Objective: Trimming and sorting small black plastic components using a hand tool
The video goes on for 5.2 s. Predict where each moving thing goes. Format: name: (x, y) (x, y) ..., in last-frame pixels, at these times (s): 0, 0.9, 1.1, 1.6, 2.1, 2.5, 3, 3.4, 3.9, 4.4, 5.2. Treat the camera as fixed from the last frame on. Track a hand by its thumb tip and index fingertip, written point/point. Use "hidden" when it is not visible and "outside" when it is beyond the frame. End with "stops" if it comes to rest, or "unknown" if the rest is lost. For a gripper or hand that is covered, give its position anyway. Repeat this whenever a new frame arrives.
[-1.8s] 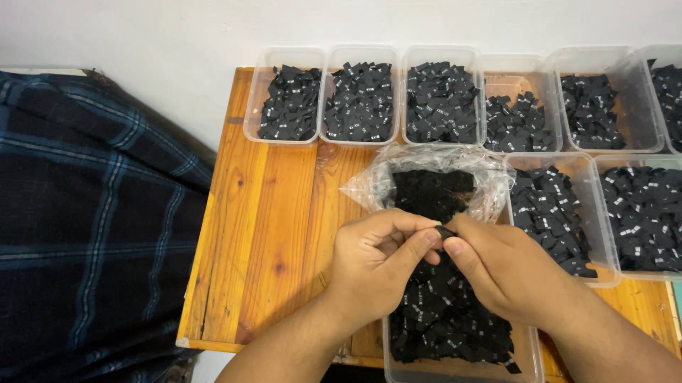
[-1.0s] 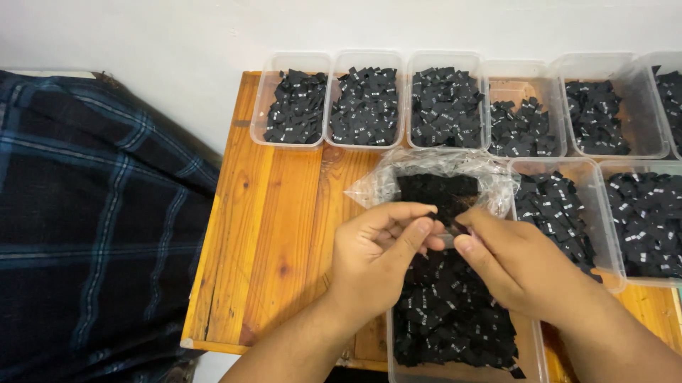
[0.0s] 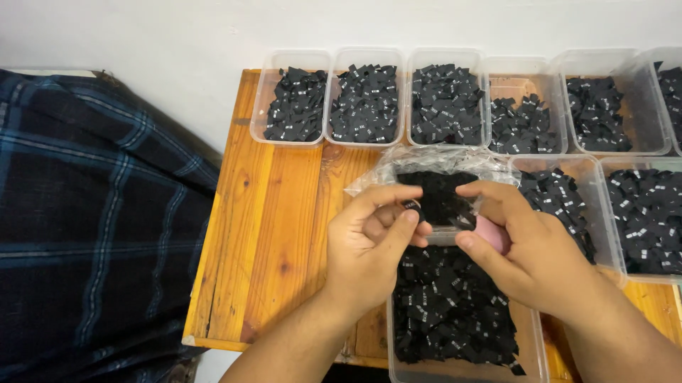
pink-handled thread snips: (485, 230) (501, 242) (499, 242) (506, 239) (481, 240) (462, 240) stops
small black label: (412, 209) (455, 235) (456, 235) (458, 238) (437, 224) (433, 225) (432, 230) (432, 228) stops
left hand: (415, 212)/(419, 195) (448, 240)/(449, 219) (451, 239)/(455, 233) (451, 242)/(453, 233) (434, 228)/(432, 227) (428, 226)/(432, 228) (426, 231)/(434, 235) (427, 230)/(435, 234) (429, 232)/(436, 231) (433, 233)/(438, 232) (436, 233)/(437, 235)
right hand: (465, 237)/(463, 191) (464, 241)/(464, 240) (463, 242)/(465, 241) (470, 239)/(469, 238) (469, 249)/(452, 223) (463, 250)/(453, 248) (458, 253)/(444, 247) (459, 253)/(455, 258) (459, 252)/(449, 252) (460, 251)/(457, 258) (460, 251)/(460, 259)

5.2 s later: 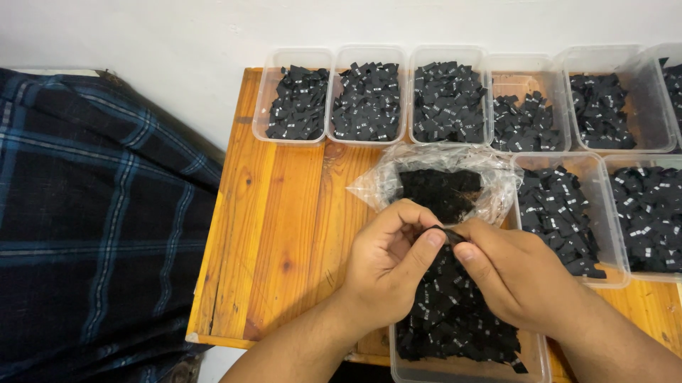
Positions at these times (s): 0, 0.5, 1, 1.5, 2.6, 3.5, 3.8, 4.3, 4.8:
pink-handled thread snips: (460, 238) (465, 236) (502, 238) (508, 233) (505, 233) (460, 235) stops
small black label: (439, 228) (439, 227) (455, 233) (457, 232) (455, 233) (432, 220) stops
left hand: (437, 231)/(439, 233) (433, 229)/(439, 227) (452, 236)/(456, 228) (451, 236)/(454, 229) (451, 237)/(452, 231) (428, 224)/(430, 222) stops
right hand: (462, 249)/(462, 257) (465, 247)/(474, 259) (461, 242)/(463, 233) (471, 232)/(470, 234) (467, 236)/(466, 235) (456, 246)/(447, 243) stops

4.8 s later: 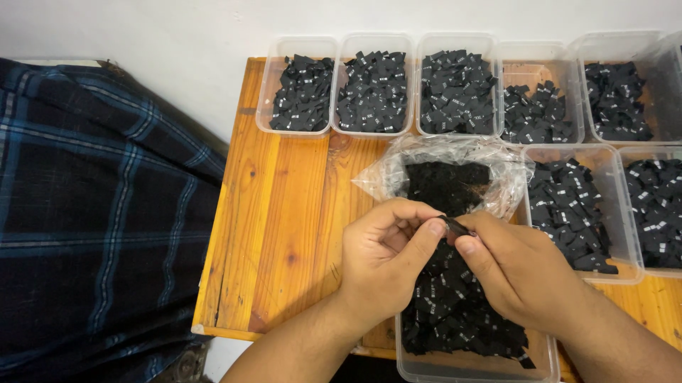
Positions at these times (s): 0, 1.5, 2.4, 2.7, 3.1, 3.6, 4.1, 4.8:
left hand: (439, 222)/(441, 220) (442, 226)/(444, 223) (439, 224)/(443, 221) (444, 226)/(447, 227) (445, 228)/(448, 229) (446, 230)/(448, 230) (446, 230)/(448, 230) (451, 234)/(450, 235)
right hand: (465, 243)/(453, 236) (465, 244)/(451, 239) (466, 243)/(458, 243) (466, 244)/(455, 239) (466, 244)/(455, 241) (466, 245)/(467, 253) (466, 246)/(459, 243) (465, 247)/(461, 252)

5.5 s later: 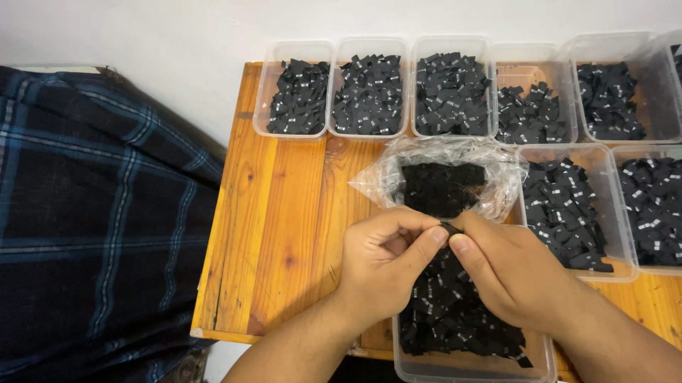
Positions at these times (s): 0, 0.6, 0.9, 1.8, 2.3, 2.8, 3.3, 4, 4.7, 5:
pink-handled thread snips: (457, 232) (484, 211) (482, 210) (483, 204) (482, 205) (488, 200) (507, 185) (497, 218) (473, 251) (463, 276)
small black label: (443, 224) (431, 203) (426, 197) (422, 195) (430, 196) (424, 176) hidden hidden hidden hidden
left hand: (444, 232)/(444, 232) (425, 212)/(434, 198) (424, 210)/(420, 182) (415, 205)/(415, 194) (416, 202)/(413, 189) (412, 184)/(409, 174) (431, 123)/(436, 116) unknown
right hand: (458, 241)/(471, 259) (469, 223)/(486, 186) (468, 222)/(471, 191) (471, 218)/(474, 204) (469, 221)/(464, 195) (475, 214)/(471, 162) (497, 191)/(507, 140) (460, 229)/(468, 176) (460, 260)/(447, 254) (453, 287)/(439, 272)

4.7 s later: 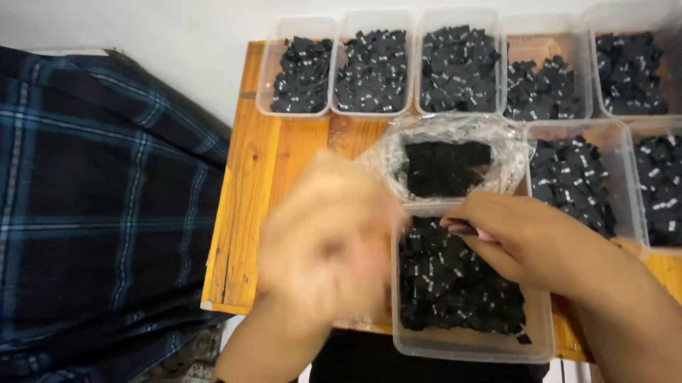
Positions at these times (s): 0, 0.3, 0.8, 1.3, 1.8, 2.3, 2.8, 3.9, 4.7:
pink-handled thread snips: (474, 230) (464, 255) (455, 263) (511, 243) (524, 211) (528, 205) (529, 203) (486, 196) (477, 194)
small black label: hidden hidden hidden (445, 223) (459, 194) (465, 193) (465, 191) (447, 171) (444, 172)
left hand: (380, 267)/(396, 231) (379, 137)/(381, 138) (372, 147)/(395, 148) (437, 204)/(461, 196) (449, 204)/(450, 189) (456, 199)/(451, 192) (456, 195)/(462, 180) (434, 177)/(437, 168) (433, 177)/(438, 171)
right hand: (460, 239)/(448, 233) (454, 266)/(441, 252) (458, 269)/(445, 255) (456, 232)/(451, 229) (471, 205)/(473, 193) (476, 200)/(475, 192) (480, 193)/(478, 190) (476, 202)/(466, 186) (469, 202)/(471, 205)

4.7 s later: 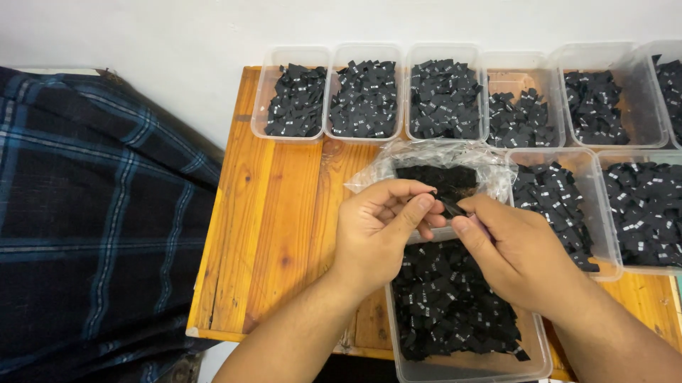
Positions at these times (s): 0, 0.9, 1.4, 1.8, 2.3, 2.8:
pink-handled thread snips: (467, 216) (466, 217) (462, 216) (461, 216) (494, 202) (509, 198)
small black label: (437, 196) (444, 203) (444, 204) (444, 203) (452, 210) (442, 200)
left hand: (427, 200)/(431, 194) (438, 209)/(440, 203) (441, 211)/(444, 209) (440, 210)/(443, 208) (442, 214)/(451, 206) (432, 207)/(438, 185)
right hand: (460, 224)/(461, 226) (460, 225)/(456, 225) (458, 225)/(452, 225) (459, 223)/(454, 227) (480, 208)/(473, 204) (482, 199)/(482, 193)

